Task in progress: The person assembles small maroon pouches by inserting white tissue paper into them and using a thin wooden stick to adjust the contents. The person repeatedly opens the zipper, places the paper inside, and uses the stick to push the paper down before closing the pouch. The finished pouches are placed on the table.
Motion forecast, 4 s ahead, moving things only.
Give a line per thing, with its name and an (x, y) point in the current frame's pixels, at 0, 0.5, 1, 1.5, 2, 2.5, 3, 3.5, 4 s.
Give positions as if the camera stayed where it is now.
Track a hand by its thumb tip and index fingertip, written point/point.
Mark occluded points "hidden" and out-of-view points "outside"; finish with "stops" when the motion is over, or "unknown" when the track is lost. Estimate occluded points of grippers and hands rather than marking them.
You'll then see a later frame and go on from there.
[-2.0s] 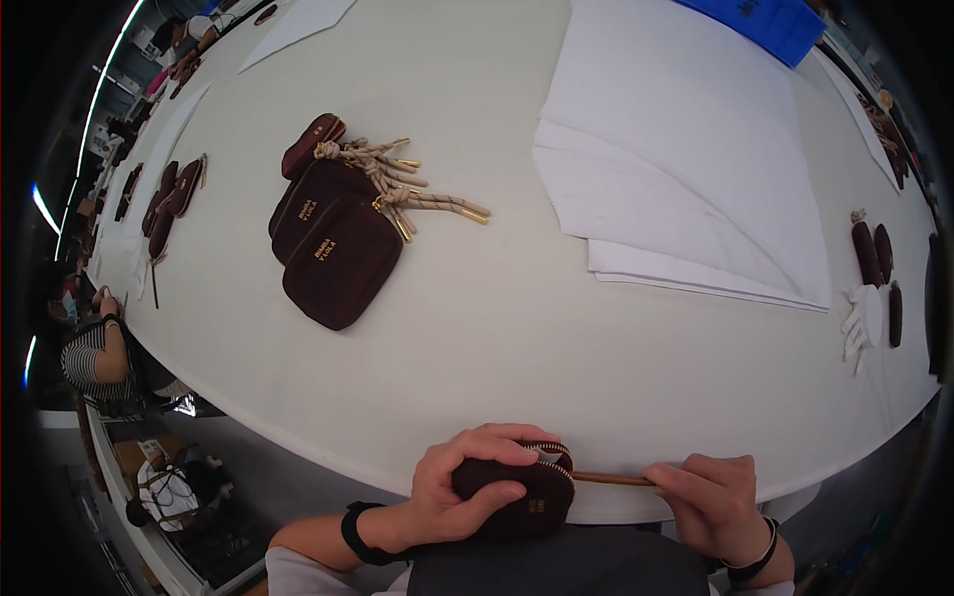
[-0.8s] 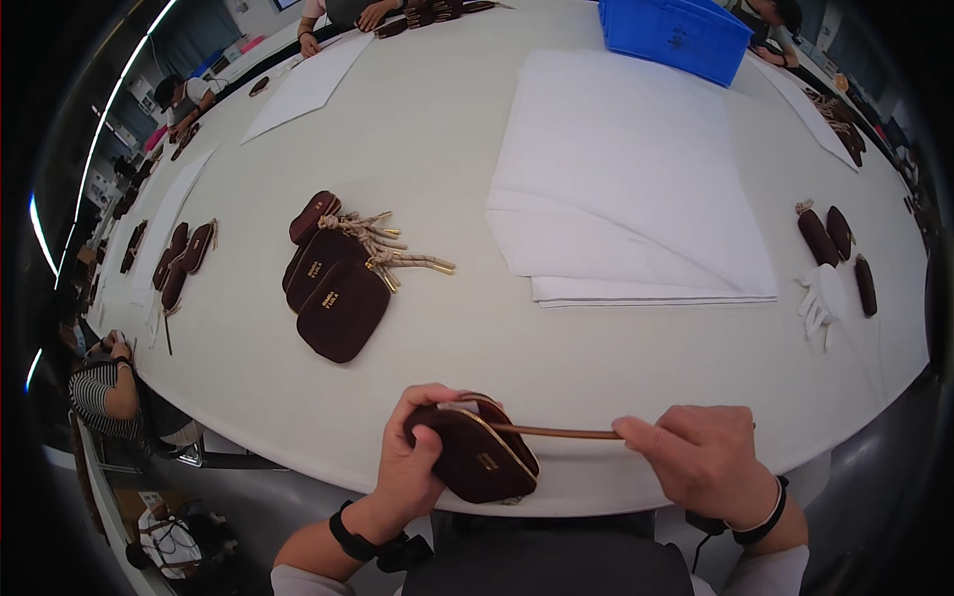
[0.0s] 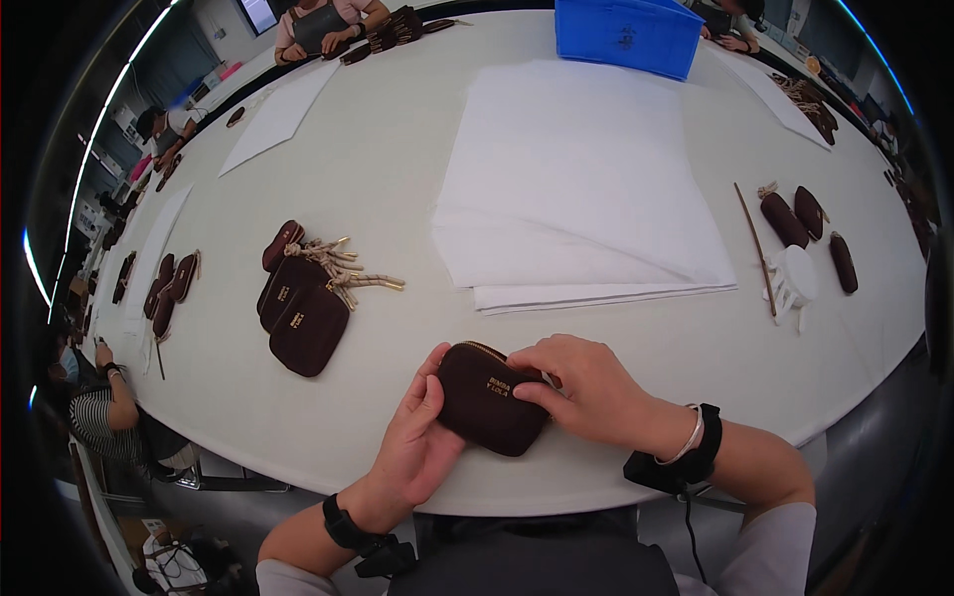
maroon zippered pouch: (490, 398) (503, 446) (485, 379) (494, 375) (498, 374) (474, 412) (456, 425) (472, 429) (476, 433)
thin wooden stick: (757, 250) (757, 250) (757, 250) (756, 229) (654, 317) (576, 419) (533, 455) (537, 469) (524, 470)
left hand: (430, 378)/(449, 344) (473, 430)/(475, 417) (495, 434)/(483, 357) (463, 453)/(458, 370) (479, 436)/(488, 367) (470, 450)/(464, 386) (431, 457)/(454, 428) (472, 456)/(504, 421) (478, 438)/(510, 413)
right hand: (520, 391)/(516, 365) (511, 410)/(515, 405) (517, 389)/(515, 395) (765, 283)/(769, 267) (723, 364)/(713, 356) (629, 432)/(614, 432) (594, 454)/(573, 441) (587, 467)/(566, 456) (579, 477)/(534, 458)

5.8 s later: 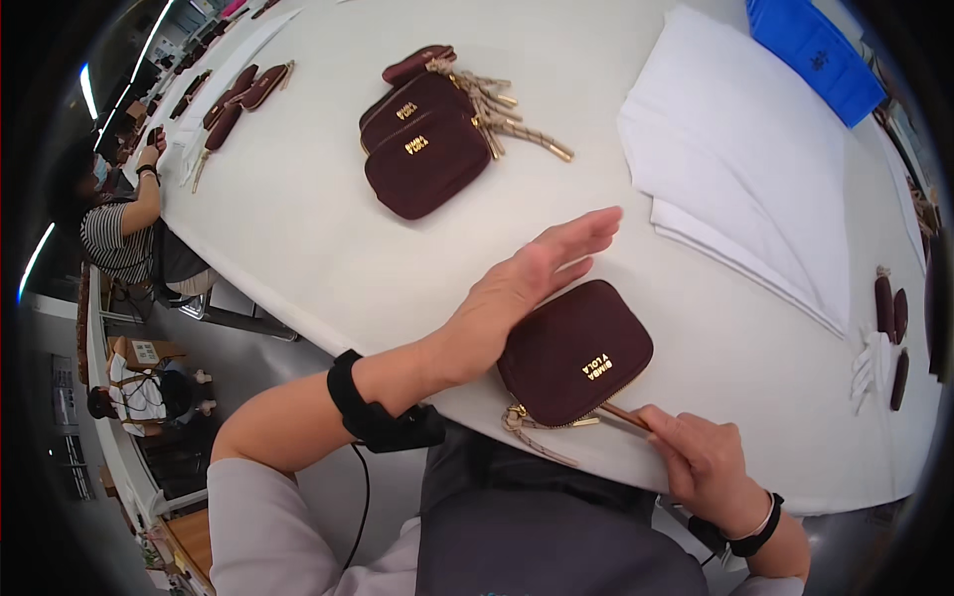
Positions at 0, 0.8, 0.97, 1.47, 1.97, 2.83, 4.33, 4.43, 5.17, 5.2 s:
maroon zippered pouch: (575, 353) (594, 386) (599, 379) (574, 360) (576, 335) (571, 387) (591, 365) (589, 381) (608, 391) (608, 392)
thin wooden stick: (619, 413) (634, 440) (633, 439) (627, 416) (652, 389) (678, 393) (868, 323) stops
white tissue paper sheet: (745, 156) (745, 156) (745, 156) (745, 156) (745, 156) (745, 156) (745, 156) (751, 126) (750, 111) (755, 111)
left hand: (528, 234)/(606, 212) (581, 406)/(609, 348) (595, 405)/(622, 338) (576, 403)/(555, 238) (572, 385)/(550, 254) (582, 378)/(584, 325) (562, 371)/(563, 279) (561, 397)/(564, 311) (590, 387)/(611, 316) (593, 386)/(614, 320)
right hand: (653, 438)/(641, 411) (642, 455)/(631, 428) (634, 454)/(625, 422) (653, 441)/(648, 412) (691, 426)/(684, 399) (737, 423)/(726, 400) (786, 272)/(796, 230) (768, 252)/(773, 212) (798, 199)/(796, 198) (802, 196)/(800, 195)

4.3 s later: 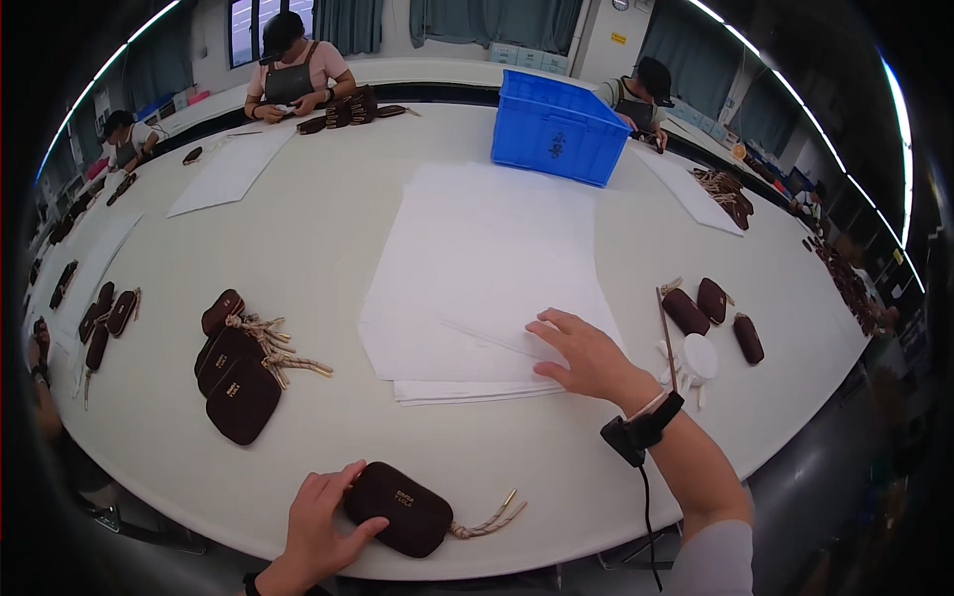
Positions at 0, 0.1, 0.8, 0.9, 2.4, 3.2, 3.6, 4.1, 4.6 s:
maroon zippered pouch: (400, 510) (406, 520) (418, 522) (419, 522) (466, 575) outside outside outside (439, 592)
white tissue paper sheet: (489, 261) (493, 258) (491, 243) (494, 242) (387, 441) (403, 466) (401, 457) (430, 447) (468, 426)
left hand: (382, 520)/(354, 460) (393, 537)/(364, 480) (405, 524)/(393, 474) (407, 522)/(397, 476) (433, 575)/(436, 552) (427, 593)/(441, 595) outside/(422, 572) outside/(429, 582) (419, 590)/(420, 579)
right hand: (549, 367)/(545, 330) (527, 361)/(520, 328) (539, 304)/(539, 302) (541, 299)/(542, 298) (461, 529)/(425, 521) (473, 592)/outside outside outside outside/(436, 572)

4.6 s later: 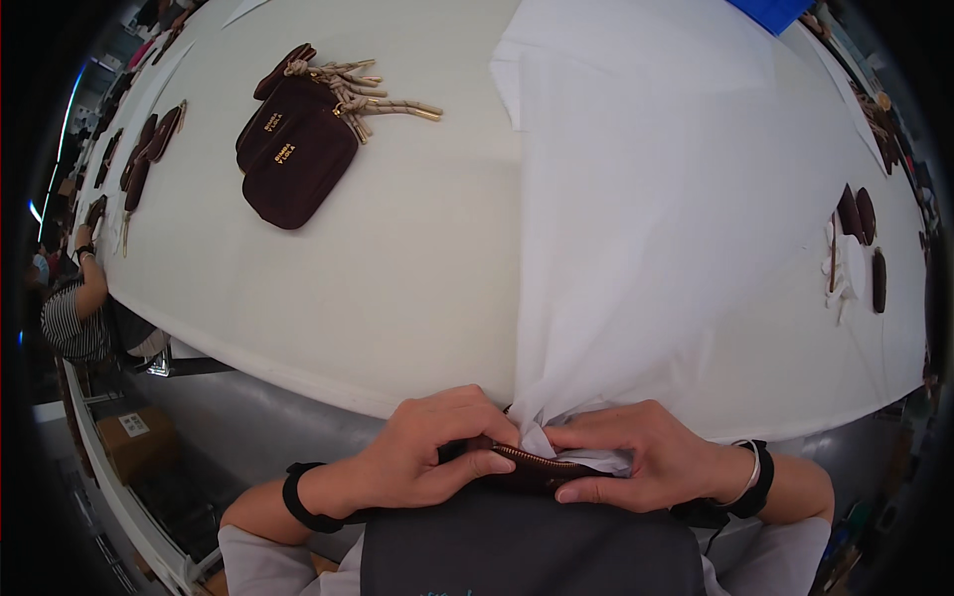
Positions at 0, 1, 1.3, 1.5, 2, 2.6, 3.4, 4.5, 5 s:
maroon zippered pouch: (537, 472) (553, 466) (552, 479) (553, 473) (541, 479) (522, 505) (575, 416) (540, 449) (546, 458)
white tissue paper sheet: (648, 223) (551, 245) (563, 262) (546, 230) (492, 237) (514, 264) (597, 181) (502, 214) (542, 245)
left hand: (508, 463)/(515, 447) (550, 488)/(554, 431) (549, 505)/(506, 476) (566, 482)/(556, 443) (529, 491)/(547, 445) (516, 541)/(522, 509) (554, 429)/(574, 377) (488, 447)/(499, 420) (493, 446)/(487, 417)
right hand: (562, 504)/(540, 441) (628, 442)/(616, 412) (577, 445)/(574, 444) (570, 450)/(580, 448) (592, 484)/(593, 449) (558, 504)/(574, 488) (631, 399)/(640, 396) (618, 408)/(617, 374) (611, 428)/(600, 409)

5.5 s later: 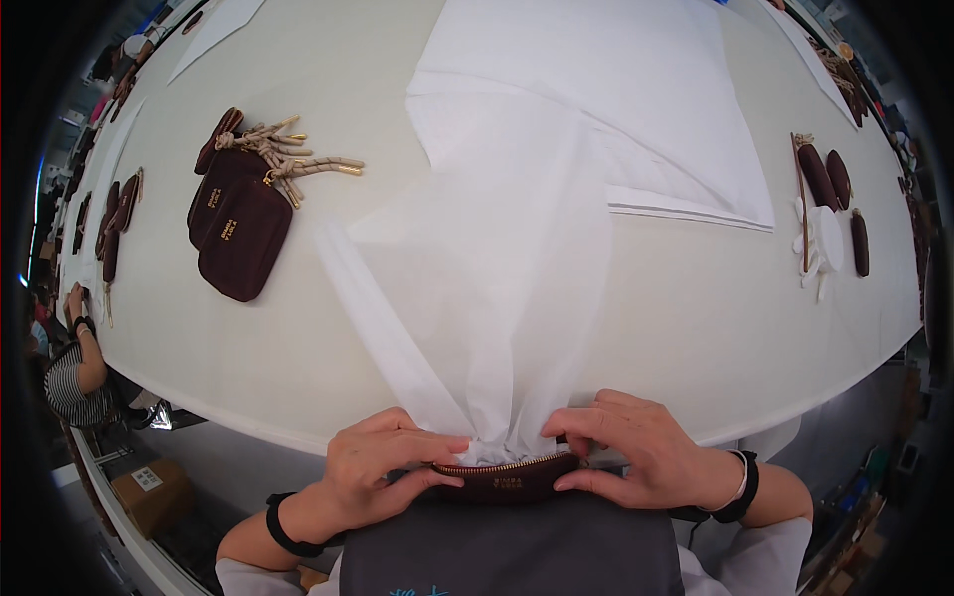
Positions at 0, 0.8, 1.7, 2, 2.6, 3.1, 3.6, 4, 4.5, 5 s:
maroon zippered pouch: (504, 481) (509, 482) (510, 487) (511, 477) (514, 476) (518, 484) (517, 488) (515, 497) (517, 511) (531, 484)
white tissue paper sheet: (484, 291) (560, 323) (535, 370) (534, 355) (510, 352) (524, 394) (527, 421) (526, 453) (521, 482) (520, 456)
left hand: (449, 474)/(450, 458) (460, 471)/(458, 448) (468, 482)/(471, 452) (479, 466)/(479, 441) (480, 462)/(501, 407) (474, 449)/(487, 420) (477, 455)/(483, 448) (484, 470)/(514, 417) (493, 522)/(515, 470) (514, 485)/(531, 444)
right hand: (563, 488)/(540, 435) (567, 490)/(568, 458) (554, 498)/(565, 470) (553, 474)/(547, 418) (550, 433)/(532, 397) (585, 452)/(568, 448) (570, 446)/(552, 422) (559, 506)/(551, 462) (556, 507)/(535, 455) (563, 473)/(549, 440)

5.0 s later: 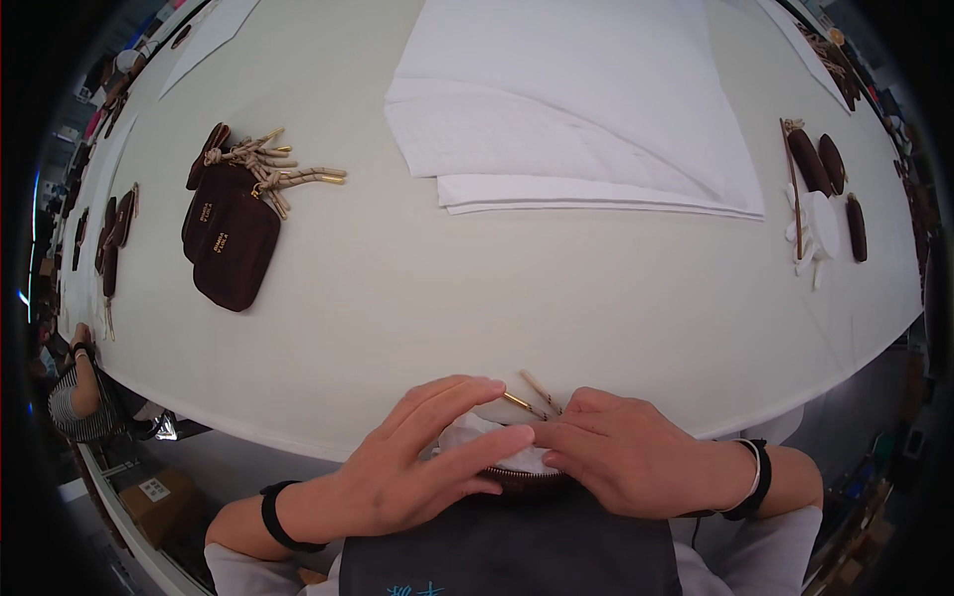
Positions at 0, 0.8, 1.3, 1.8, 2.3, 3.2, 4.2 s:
maroon zippered pouch: (519, 483) (516, 482) (526, 474) (520, 465) (499, 455) (499, 449) (478, 468)
white tissue paper sheet: (507, 454) (523, 458) (523, 449) (541, 432) (528, 423) hidden hidden
left hand: (502, 483)/(516, 443) (487, 481)/(514, 441) (498, 480)/(519, 444) (506, 442)/(523, 428) (504, 417)/(515, 403) (509, 411)/(511, 394) (500, 440)/(513, 412)
right hand: (552, 471)/(537, 438) (555, 457)/(545, 453) (554, 446)/(549, 441) (568, 440)/(554, 428) (551, 445)/(565, 433) (534, 454)/(541, 424) (547, 447)/(555, 444)

